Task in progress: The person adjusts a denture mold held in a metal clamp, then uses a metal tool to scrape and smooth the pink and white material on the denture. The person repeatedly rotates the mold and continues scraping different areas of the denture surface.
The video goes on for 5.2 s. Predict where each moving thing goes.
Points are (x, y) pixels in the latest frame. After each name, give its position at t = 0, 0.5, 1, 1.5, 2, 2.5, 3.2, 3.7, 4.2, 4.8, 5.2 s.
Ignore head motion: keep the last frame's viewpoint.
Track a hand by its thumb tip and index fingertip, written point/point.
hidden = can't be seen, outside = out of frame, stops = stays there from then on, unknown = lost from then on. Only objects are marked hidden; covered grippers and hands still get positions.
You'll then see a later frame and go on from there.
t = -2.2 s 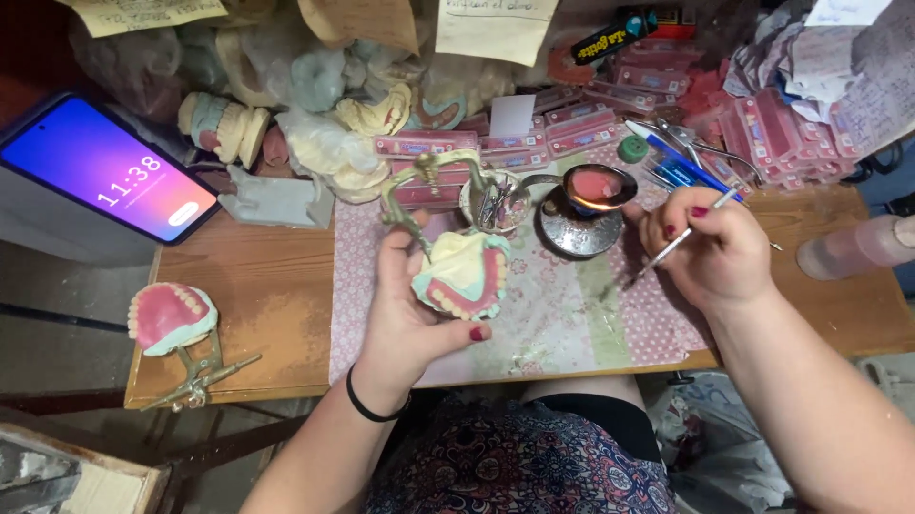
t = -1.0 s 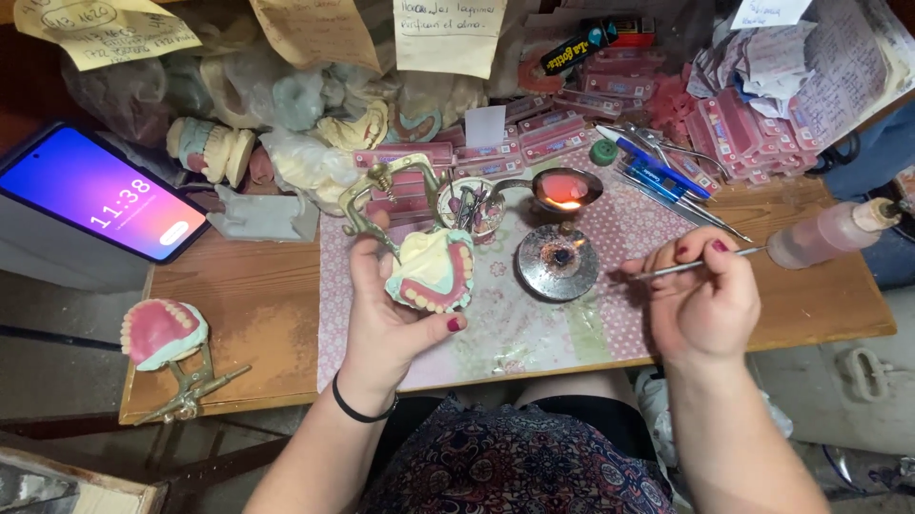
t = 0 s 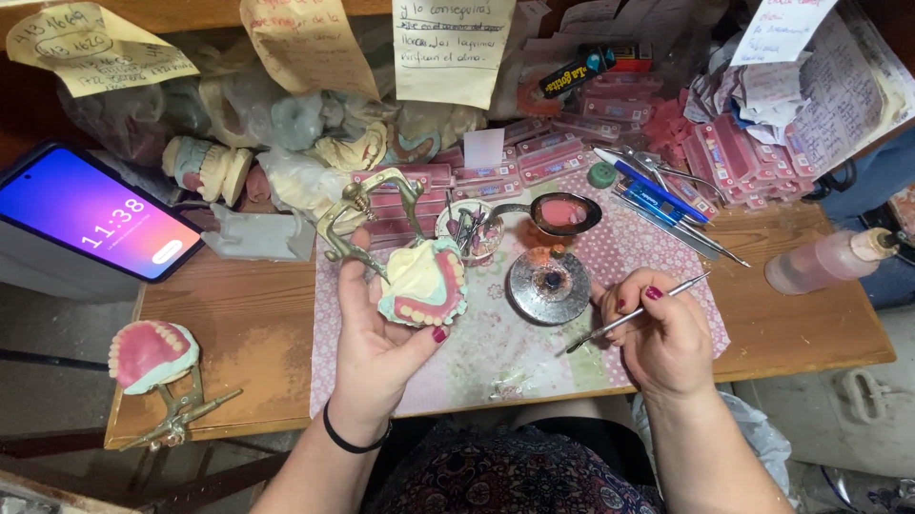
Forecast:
denture mold in brass clamp: (415, 267) (416, 267) (414, 268) (414, 269) (415, 268) (415, 267) (418, 265) (428, 273) (450, 289) (476, 312) (477, 318)
metal wax spatula: (635, 313) (632, 314) (630, 316) (637, 312) (641, 284) (639, 283) (637, 286) (657, 244) (651, 242) (619, 297) (609, 315)
left hand: (440, 334)/(354, 244) (441, 334)/(356, 245) (441, 334)/(359, 247) (440, 333)/(355, 244) (439, 336)/(359, 250) (439, 333)/(357, 244) (437, 329)/(358, 239) (450, 337)/(385, 251) (464, 362)/(404, 267) (481, 387)/(442, 282) (482, 394)/(447, 283)
right hand: (647, 293)/(625, 308) (643, 295)/(622, 310) (643, 296)/(622, 311) (648, 292)/(628, 307) (662, 274)/(634, 276) (666, 274)/(631, 271) (661, 280)/(628, 276) (675, 235)/(655, 235) (665, 232)/(645, 231) (638, 289)/(615, 289) (614, 315)/(597, 309)

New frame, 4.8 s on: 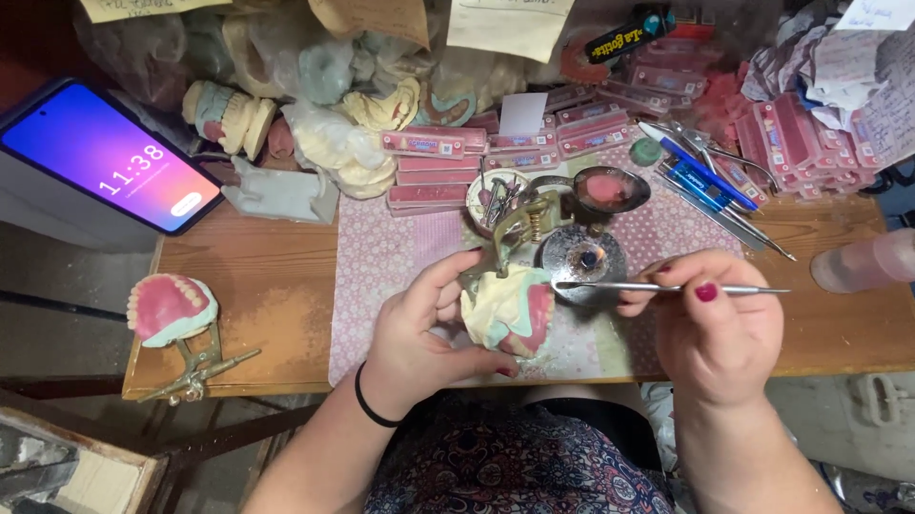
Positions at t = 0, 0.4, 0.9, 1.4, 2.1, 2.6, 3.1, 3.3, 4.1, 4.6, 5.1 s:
denture mold in brass clamp: (509, 293) (510, 299) (513, 305) (503, 304) (499, 302) (505, 308) (506, 309) (506, 308) (479, 281) stops
metal wax spatula: (669, 288) (655, 307) (648, 324) (736, 248) (710, 220) (626, 292) (602, 329) (590, 346) (703, 224) (666, 285) (593, 338)
left hand: (510, 371)/(474, 259) (511, 379)/(480, 260) (515, 379)/(491, 271) (516, 378)/(483, 278) (509, 386)/(478, 271) (516, 390)/(489, 276) (518, 390)/(492, 279) (521, 389)/(492, 279) (497, 360)/(455, 259) (498, 356)/(462, 256) (501, 357)/(469, 262)
right hand: (692, 281)/(664, 279) (661, 307)/(641, 298) (640, 325)/(620, 319) (746, 247)/(720, 241) (731, 210)/(704, 211) (625, 283)/(605, 285) (589, 331)/(578, 323) (579, 351)/(566, 336) (722, 212)/(690, 210) (670, 284)/(641, 271) (592, 345)/(567, 330)

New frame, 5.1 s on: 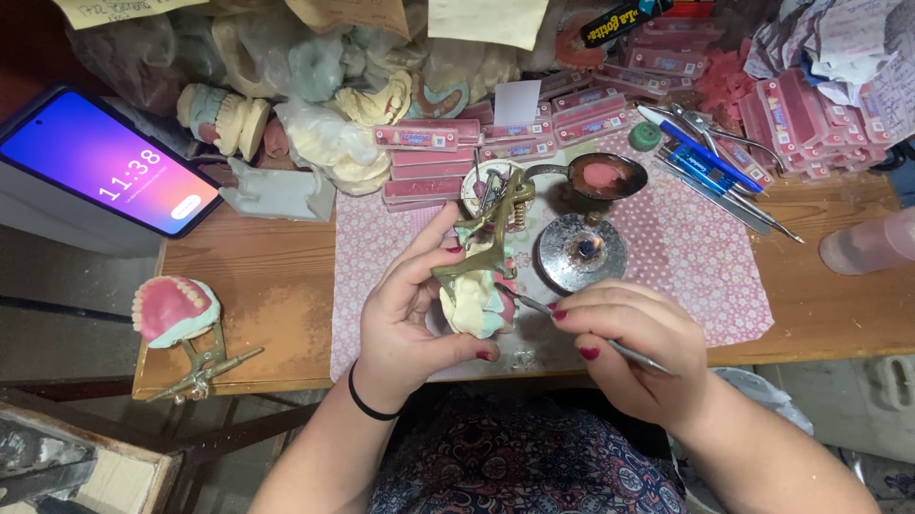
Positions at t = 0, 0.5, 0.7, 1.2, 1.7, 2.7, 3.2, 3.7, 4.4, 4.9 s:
denture mold in brass clamp: (478, 278) (477, 279) (477, 279) (477, 279) (468, 272) (473, 282) (477, 287) (475, 280) (467, 281) (490, 303)
metal wax spatula: (586, 330) (581, 336) (578, 346) (584, 341) (710, 209) (600, 304) (602, 326) (711, 206) (712, 217) (615, 290)
left hand: (496, 351)/(460, 256) (494, 349)/(461, 256) (494, 349)/(463, 258) (493, 343)/(459, 263) (487, 340)/(437, 247) (496, 345)/(450, 235) (500, 338)/(439, 233) (503, 343)/(438, 230) (496, 342)/(418, 228) (511, 339)/(466, 255)
right hand: (585, 337)/(561, 323) (578, 350)/(553, 329) (576, 360)/(552, 340) (599, 357)/(574, 337) (723, 194)/(693, 193) (601, 307)/(579, 298) (599, 327)/(577, 314) (730, 192)/(701, 192) (728, 206)/(702, 204) (616, 290)/(596, 282)

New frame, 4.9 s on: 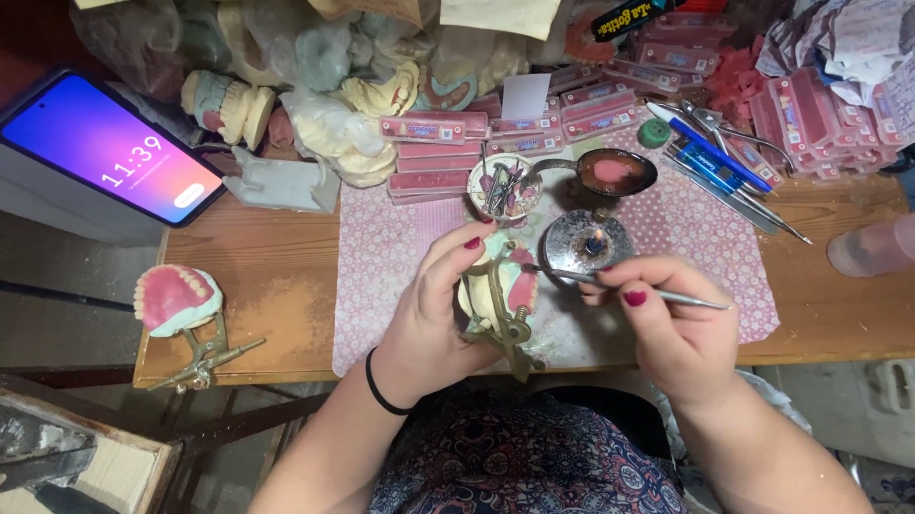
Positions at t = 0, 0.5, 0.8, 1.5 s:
metal wax spatula: (626, 287) (616, 306) (713, 261) (725, 218)
left hand: (518, 335)/(477, 248) (510, 317)/(483, 261) (506, 319)/(481, 260) (508, 311)/(466, 258)
right hand: (627, 287)/(607, 278) (617, 310)/(598, 294) (706, 259)/(683, 244) (730, 208)/(703, 203)

